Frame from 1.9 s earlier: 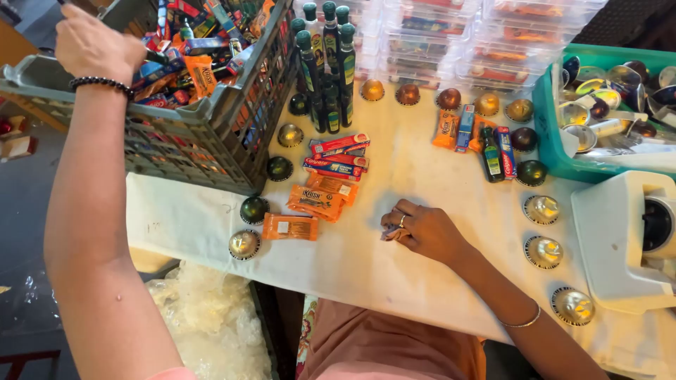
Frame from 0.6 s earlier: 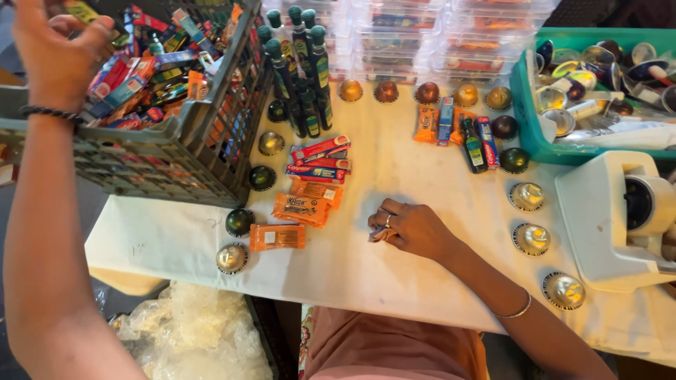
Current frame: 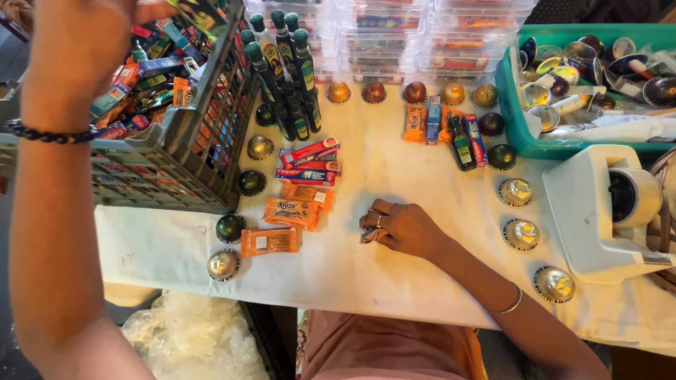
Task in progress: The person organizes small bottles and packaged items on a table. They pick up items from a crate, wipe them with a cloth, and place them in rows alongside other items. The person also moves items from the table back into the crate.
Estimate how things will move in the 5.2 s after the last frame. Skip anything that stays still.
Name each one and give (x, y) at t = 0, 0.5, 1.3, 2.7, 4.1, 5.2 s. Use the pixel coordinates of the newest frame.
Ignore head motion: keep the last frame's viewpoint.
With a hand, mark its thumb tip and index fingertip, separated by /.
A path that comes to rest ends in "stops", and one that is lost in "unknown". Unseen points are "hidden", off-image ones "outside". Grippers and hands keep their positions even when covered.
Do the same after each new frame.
green-capped Amla hair oil bottle: (196, 15) (270, 40) (295, 91) (288, 87) (284, 79) (286, 80)
left hand: outside outside (284, 66)/(298, 47) (291, 66)/(257, 50) (286, 58)/(259, 42) (291, 56)/(263, 45)

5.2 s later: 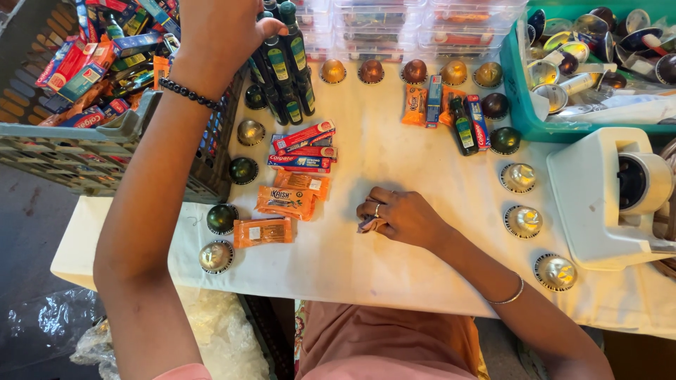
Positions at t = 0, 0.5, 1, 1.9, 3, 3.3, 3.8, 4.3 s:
red Colgate toothpaste box: (304, 136) (304, 136) (304, 136) (334, 128) (337, 162) (338, 173) (318, 175) (318, 175)
small brownish wiping cloth: (369, 224) (369, 224) (369, 225) (371, 224) (386, 222) (385, 218) (378, 222) (377, 231)
left hand: (282, 32)/(251, 19) (285, 35)/(254, 23) (286, 22)/outside (319, 137)/(328, 111) (395, 208)/(396, 201) (317, 167)/(333, 151) (179, 63)/(173, 53) (193, 75)/(209, 60)
right hand: (372, 227)/(365, 216) (373, 228)/(366, 217) (375, 227)/(367, 215) (373, 227)/(369, 216) (375, 216)/(364, 195) (374, 216)/(367, 200) (386, 220)/(367, 208) (384, 233)/(367, 214)

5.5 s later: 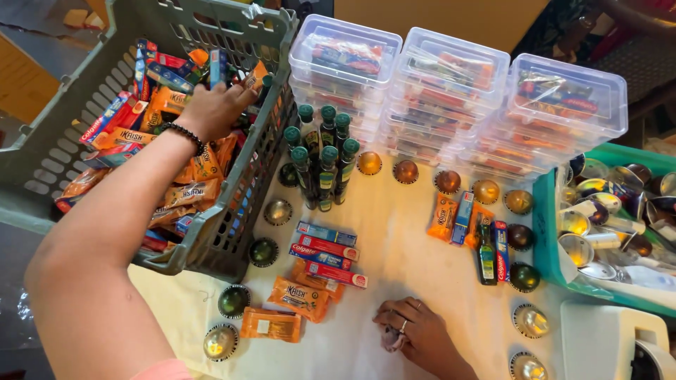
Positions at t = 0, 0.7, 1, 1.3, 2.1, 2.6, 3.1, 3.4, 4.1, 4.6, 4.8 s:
left hand: (235, 121)/(253, 91) (240, 121)/(261, 107) (238, 131)/(248, 113) (242, 117)/(233, 97) (170, 35)/(171, 31) (210, 97)/(236, 82) (176, 88)/(165, 72) (149, 89)/(134, 45) (217, 114)/(220, 85) (252, 113)/(248, 106) (214, 93)/(210, 79)
right hand: (397, 341)/(379, 320) (387, 335)/(380, 320) (390, 337)/(380, 320) (391, 336)/(381, 318) (386, 332)/(381, 322) (390, 337)/(381, 324) (389, 338)/(382, 322) (388, 334)/(383, 323) (390, 338)/(383, 325) stops

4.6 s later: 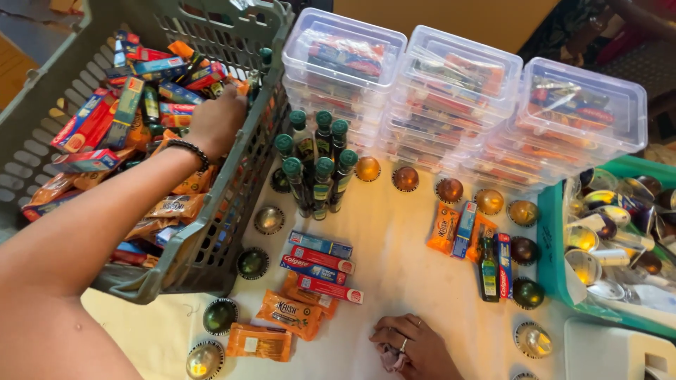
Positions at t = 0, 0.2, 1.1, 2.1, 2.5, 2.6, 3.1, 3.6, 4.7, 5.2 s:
small brownish wiping cloth: (392, 359) (389, 355) (393, 365) (394, 351) (445, 323) (464, 338) (448, 314) (434, 292) (475, 316) (426, 321)
mini green bottle with green label: hidden hidden hidden (355, 202) (364, 219) stops
mini dark bottle with green cap: hidden hidden hidden hidden (444, 250) (442, 264) (452, 287) (421, 305) (427, 285) (414, 294)
left hand: (238, 113)/(234, 106) (195, 92)/(191, 77) (391, 219)/(394, 211) (379, 193)/(374, 188) (437, 255)/(436, 229) (432, 274)/(426, 247) (411, 299)/(417, 283) (418, 301)/(418, 264) (408, 277)/(419, 273) (407, 273)/(405, 276)
right hand: (387, 356)/(379, 343) (386, 358)/(376, 339) (393, 367)/(381, 353) (394, 353)/(385, 344) (446, 330)/(444, 311) (487, 309)/(476, 286) (418, 313)/(435, 276) (437, 318)/(429, 290) (463, 325)/(482, 313) (423, 312)/(425, 288)

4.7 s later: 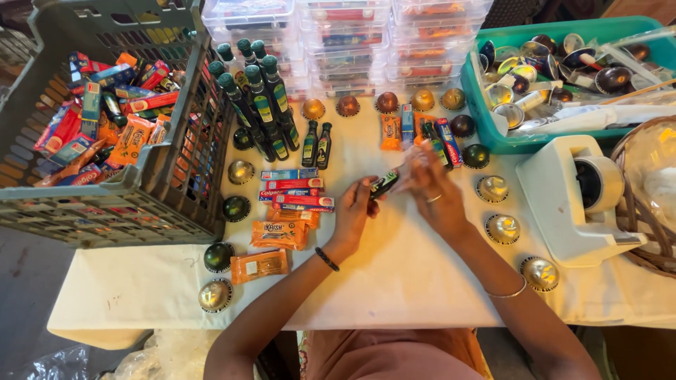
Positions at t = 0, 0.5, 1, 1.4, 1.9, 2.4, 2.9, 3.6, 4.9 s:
small brownish wiping cloth: (410, 169) (389, 208) (400, 205) (402, 202) (408, 173) (397, 216) stops
mini dark bottle with green cap: (383, 185) (374, 192) (387, 194) (389, 195) (392, 192) (382, 198) stops
left hand: (365, 182)/(375, 179) (364, 179)/(364, 184) (392, 203)/(386, 193) (391, 205)/(396, 196) (385, 201)/(392, 189) (395, 206)/(390, 199) (394, 211)/(389, 197) (393, 213)/(386, 197) (390, 209)/(386, 192)
right hand: (407, 185)/(409, 158) (384, 202)/(378, 181) (392, 186)/(403, 189) (396, 186)/(409, 193) (423, 169)/(402, 169) (384, 190)/(380, 182) stops

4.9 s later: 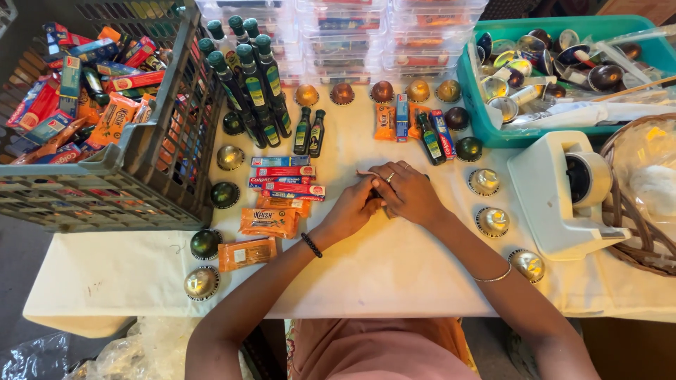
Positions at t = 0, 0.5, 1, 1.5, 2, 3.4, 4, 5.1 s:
small brownish wiping cloth: (389, 211) (375, 198) hidden hidden hidden hidden (372, 172) (394, 164)
mini dark bottle with green cap: (375, 192) (360, 181) (381, 188) (377, 189) (382, 185) (374, 189) (367, 187) (376, 187)
left hand: (382, 200)/(378, 184) (367, 176)/(356, 170) (377, 199)/(381, 173) (373, 177)/(362, 193) (379, 193)/(373, 184) (368, 184)/(368, 187) (365, 197)/(366, 183) (374, 201)/(361, 190)
right hand: (375, 186)/(371, 171) (367, 204)/(365, 167) (372, 210)/(381, 180) (373, 200)/(383, 179) (385, 191)/(385, 175) (383, 191)/(381, 176) (380, 191)/(382, 166) (396, 177)/(389, 167)

